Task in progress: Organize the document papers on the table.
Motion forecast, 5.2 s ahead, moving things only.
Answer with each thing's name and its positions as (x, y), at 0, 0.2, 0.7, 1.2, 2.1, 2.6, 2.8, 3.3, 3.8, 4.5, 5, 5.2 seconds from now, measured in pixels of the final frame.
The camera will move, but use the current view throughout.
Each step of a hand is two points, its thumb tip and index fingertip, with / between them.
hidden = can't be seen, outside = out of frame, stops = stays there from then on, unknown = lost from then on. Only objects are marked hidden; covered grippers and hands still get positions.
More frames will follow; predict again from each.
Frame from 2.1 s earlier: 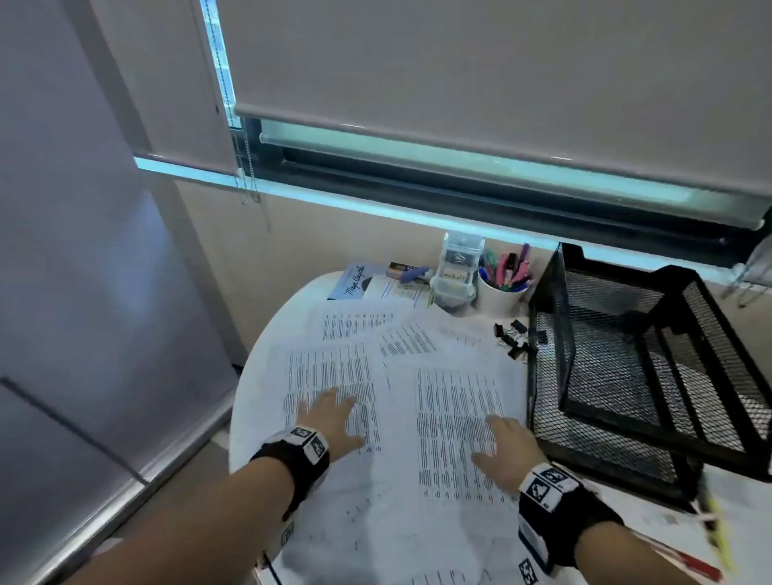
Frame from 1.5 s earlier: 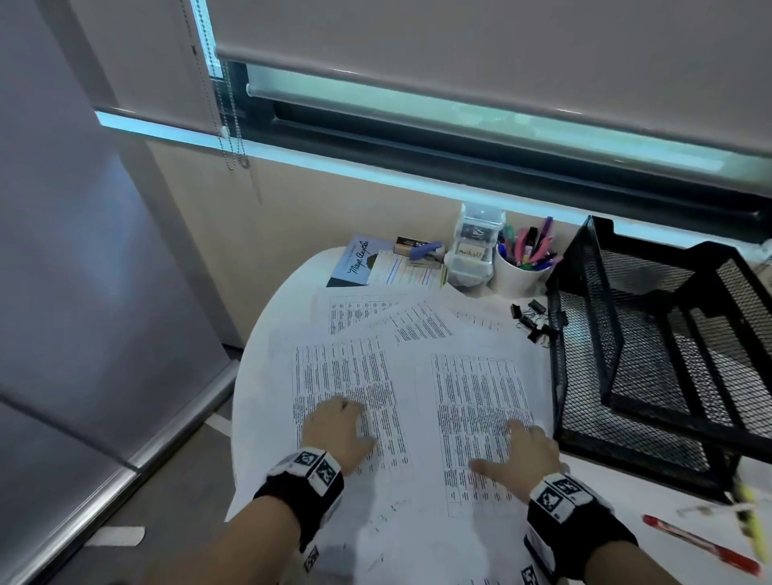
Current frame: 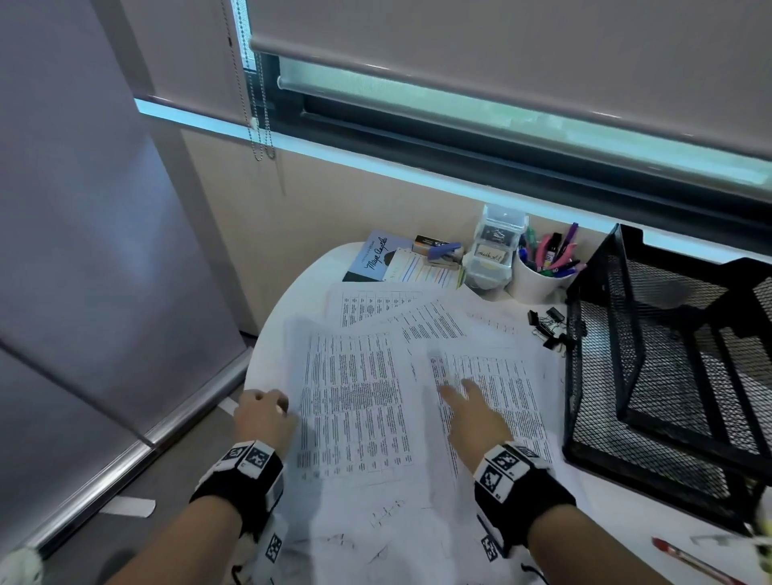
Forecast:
stack of printed papers: (485, 416) (489, 418) (486, 415) (433, 441) (446, 441) (473, 425) (472, 425) (466, 431) (456, 441) (439, 446) (426, 446) (409, 445)
left hand: (288, 415)/(287, 412) (275, 396)/(279, 396) (309, 405)/(302, 397) (347, 407)/(342, 401) (405, 409)/(398, 397) (365, 399)/(358, 374) (352, 404)/(363, 394) (354, 394)/(343, 384) (367, 409)/(338, 378) (391, 404)/(364, 385) (378, 420)/(361, 397) (363, 410)/(357, 400)
right hand: (463, 421)/(441, 383) (429, 434)/(444, 426) (453, 413)/(455, 419) (436, 394)/(467, 363) (496, 447)/(521, 423) (535, 410)/(534, 414) (528, 403)/(532, 406) (517, 413)/(534, 405) (501, 433)/(525, 418) (484, 443)/(511, 427) (499, 446)/(526, 423) (501, 447)/(534, 428)

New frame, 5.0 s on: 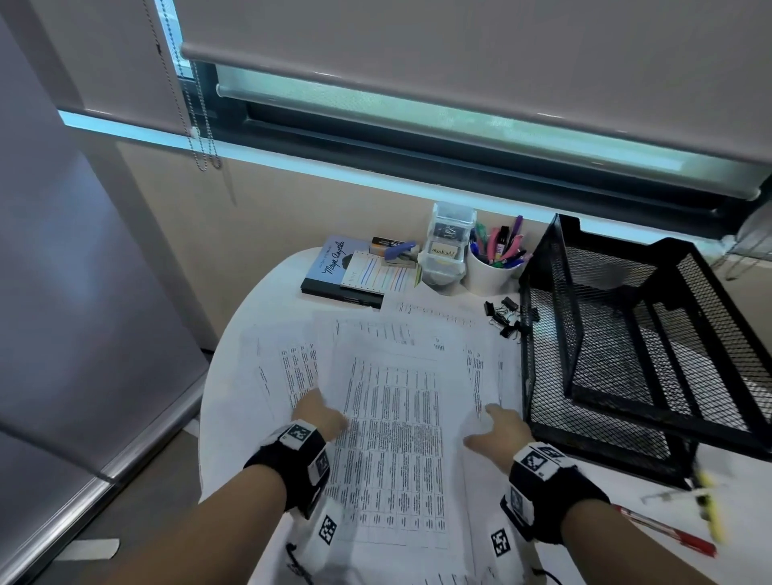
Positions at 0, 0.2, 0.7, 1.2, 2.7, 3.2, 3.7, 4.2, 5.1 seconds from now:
stack of printed papers: (393, 444) (376, 445) (393, 447) (385, 440) (408, 403) (429, 309) (422, 356) (422, 351) (446, 416)
left hand: (343, 424)/(326, 403) (327, 416)/(321, 407) (352, 423)/(337, 396) (330, 412)/(332, 395) (358, 393)/(351, 375) (373, 321)/(355, 296) (368, 328)/(358, 304) (376, 345)/(370, 329) (336, 411)/(330, 391)
right hand: (462, 435)/(487, 410) (464, 436)/(495, 414) (453, 431)/(476, 414) (458, 434)/(491, 413) (461, 422)/(458, 404) (487, 332)/(493, 339) (477, 336)/(477, 314) (469, 352)/(466, 337) (496, 418)/(493, 414)

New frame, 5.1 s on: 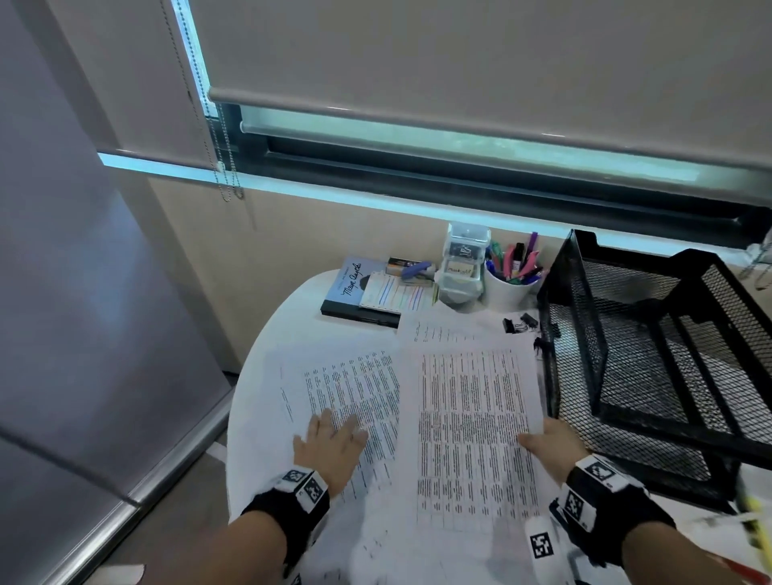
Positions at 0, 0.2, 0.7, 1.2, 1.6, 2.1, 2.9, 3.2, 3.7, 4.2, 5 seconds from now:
stack of printed papers: (470, 437) (473, 457) (465, 455) (448, 465) (437, 465) (446, 468) (448, 475) (447, 477) (435, 472) (451, 470) (434, 480)
left hand: (360, 432)/(353, 412) (386, 438)/(375, 416) (366, 434)/(352, 412) (351, 430)/(318, 405) (377, 441)/(358, 439) (375, 422)/(360, 395) (357, 432)/(344, 423) (348, 411)/(346, 411) (392, 441)/(377, 432) (362, 432)/(349, 416) (364, 420)/(356, 420)
right hand: (522, 438)/(518, 434) (524, 457)/(519, 449) (516, 452)/(517, 451) (500, 448)/(507, 445) (483, 455)/(498, 445) (500, 458)/(505, 450) (498, 469)/(514, 445) (500, 467)/(513, 440) (484, 451)/(489, 443) (524, 458)/(516, 438) (490, 471)/(479, 446)

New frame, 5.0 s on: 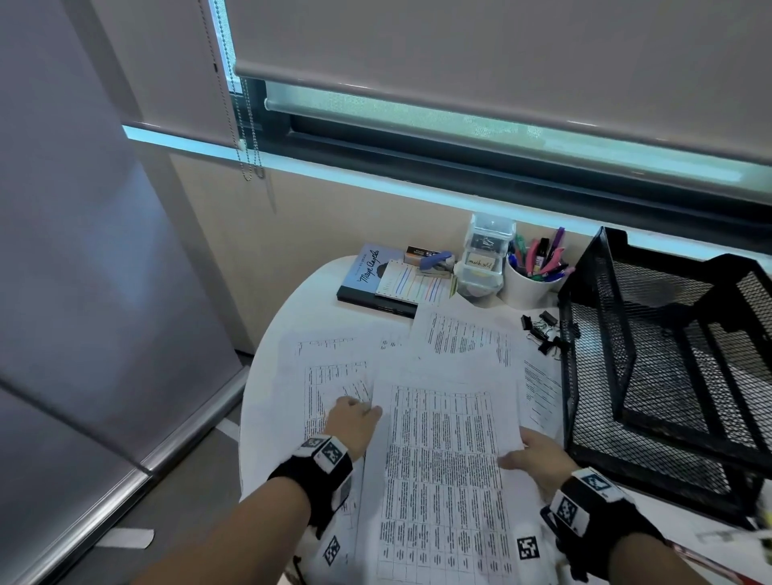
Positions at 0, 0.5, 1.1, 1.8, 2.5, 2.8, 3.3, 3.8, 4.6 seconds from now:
stack of printed papers: (444, 473) (445, 437) (448, 357) (460, 363) (464, 359) (469, 359) (462, 359) (459, 364) (453, 365)
left hand: (376, 409)/(368, 407) (394, 408)/(376, 407) (412, 342)/(390, 307) (423, 348)/(412, 324) (431, 307)/(406, 286) (415, 246)/(407, 265) (415, 317)/(410, 294) (407, 352)/(408, 333) (400, 373)/(401, 357)
right hand: (502, 468)/(492, 442) (508, 445)/(501, 416) (521, 369)/(528, 342) (534, 338)/(531, 321) (544, 326)/(541, 314) (538, 324)/(538, 309) (534, 330)/(531, 316) (513, 374)/(517, 355) (505, 379)/(517, 356)

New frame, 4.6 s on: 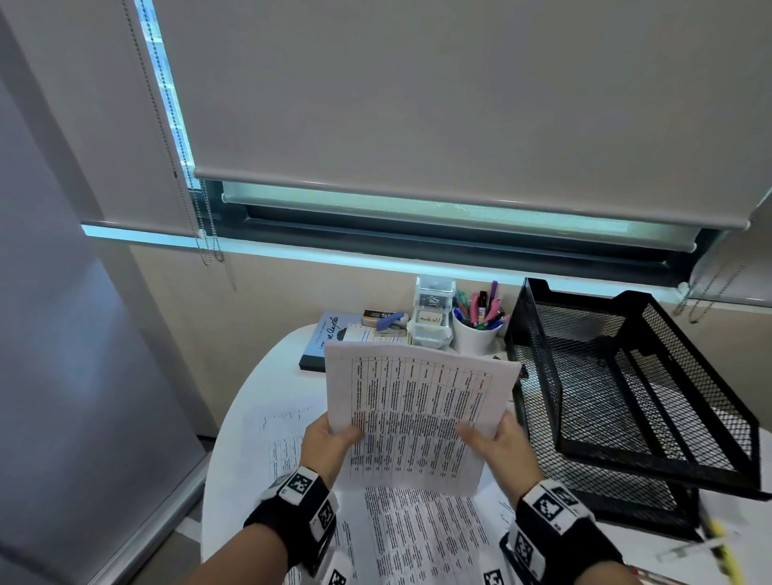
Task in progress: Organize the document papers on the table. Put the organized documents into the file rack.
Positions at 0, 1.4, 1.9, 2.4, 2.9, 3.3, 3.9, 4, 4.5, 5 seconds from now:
stack of printed papers: (413, 420) (613, 389) (601, 386) (622, 390) stops
second stack of printed papers: (422, 538) (422, 538) (422, 538) (435, 500) (411, 490) (421, 465) (417, 487) (421, 491) (421, 521) (417, 538)
left hand: (361, 434)/(360, 418) (585, 429)/(571, 377) (557, 429)/(536, 423) (353, 525)/(347, 484) (347, 508)/(331, 472) (346, 492)/(329, 462) (309, 468)/(304, 457) (319, 476)/(305, 457) (344, 487)/(284, 475) (362, 523)/(344, 533)
right hand: (454, 427)/(464, 402) (727, 435)/(709, 407) (665, 423)/(660, 393) (475, 491)/(482, 467) (456, 519)/(492, 475) (458, 502)/(510, 479) (510, 516)/(512, 517) (512, 518)/(514, 520) (505, 536)/(510, 525) (476, 531)/(495, 530)

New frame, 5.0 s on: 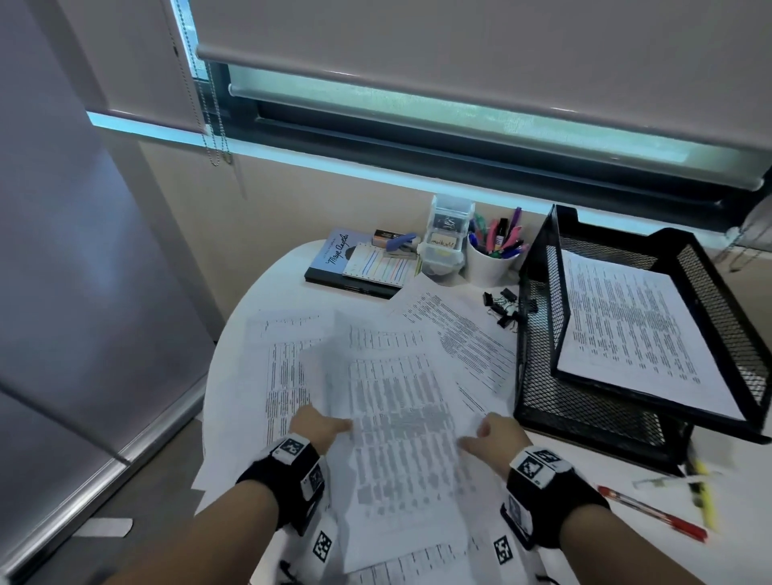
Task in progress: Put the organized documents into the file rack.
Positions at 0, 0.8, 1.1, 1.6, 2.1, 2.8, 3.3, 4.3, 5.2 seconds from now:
second stack of printed papers: (398, 434) (355, 403) (361, 396) (365, 393) (379, 402) (389, 417) (400, 414) (412, 425) (411, 426)
left hand: (351, 420)/(333, 427) (313, 404)/(301, 399) (320, 397)/(307, 393) (334, 386)/(329, 375) (339, 386)/(335, 377) (349, 420)/(317, 369) (349, 392)/(329, 369) (373, 403)/(351, 368) (356, 401)/(347, 394)
right hand: (458, 439)/(476, 441) (431, 382)/(458, 380) (432, 362)/(464, 359) (417, 371)/(465, 361) (425, 378)/(477, 361) (426, 383)/(474, 364) (450, 402)/(461, 397) (476, 412)/(469, 393) (468, 425)/(464, 406)

